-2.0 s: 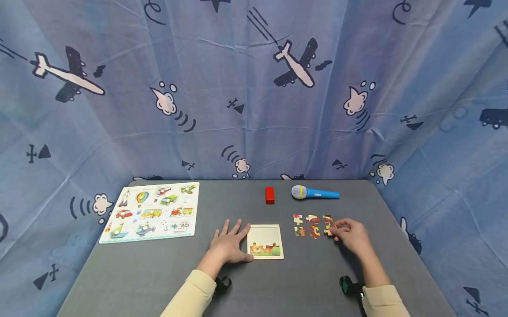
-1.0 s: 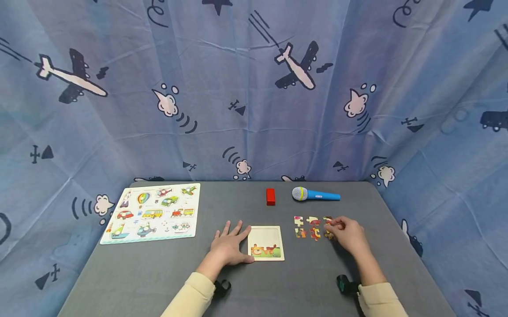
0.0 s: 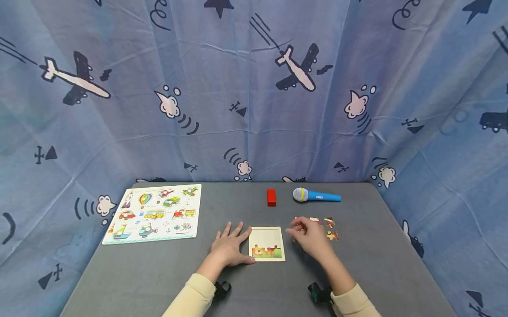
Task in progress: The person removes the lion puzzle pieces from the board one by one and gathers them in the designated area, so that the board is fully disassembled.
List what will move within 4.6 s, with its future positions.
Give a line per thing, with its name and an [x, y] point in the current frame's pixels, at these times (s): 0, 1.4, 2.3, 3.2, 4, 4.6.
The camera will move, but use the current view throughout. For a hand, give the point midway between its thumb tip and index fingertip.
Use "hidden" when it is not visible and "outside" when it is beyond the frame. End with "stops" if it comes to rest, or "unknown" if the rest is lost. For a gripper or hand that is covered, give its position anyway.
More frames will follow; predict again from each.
orange and green corner jigsaw piece: [257, 252] [256, 251] [262, 248] [299, 245] [304, 249] [303, 250]
right hand: [297, 227] [264, 250] [269, 243] [307, 240] [312, 244] [297, 233]

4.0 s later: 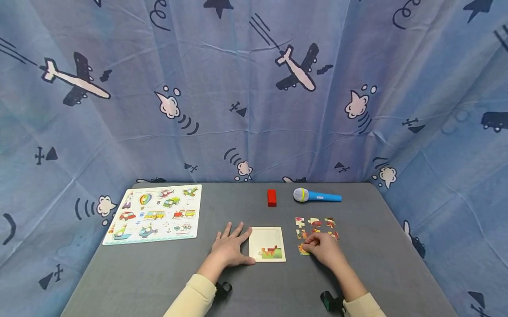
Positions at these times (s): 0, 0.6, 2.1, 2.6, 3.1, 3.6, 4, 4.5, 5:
green and orange edge jigsaw piece: [267, 254] [267, 254] [267, 253] [268, 252] [272, 243] [311, 243] [319, 249] stops
right hand: [313, 245] [297, 234] [276, 255] [276, 253] [282, 240] [321, 238] [329, 245] [330, 244] [319, 237]

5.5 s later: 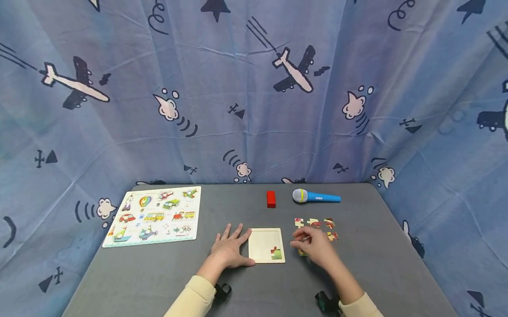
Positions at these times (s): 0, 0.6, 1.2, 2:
right hand: [301, 239] [283, 251] [284, 249] unknown

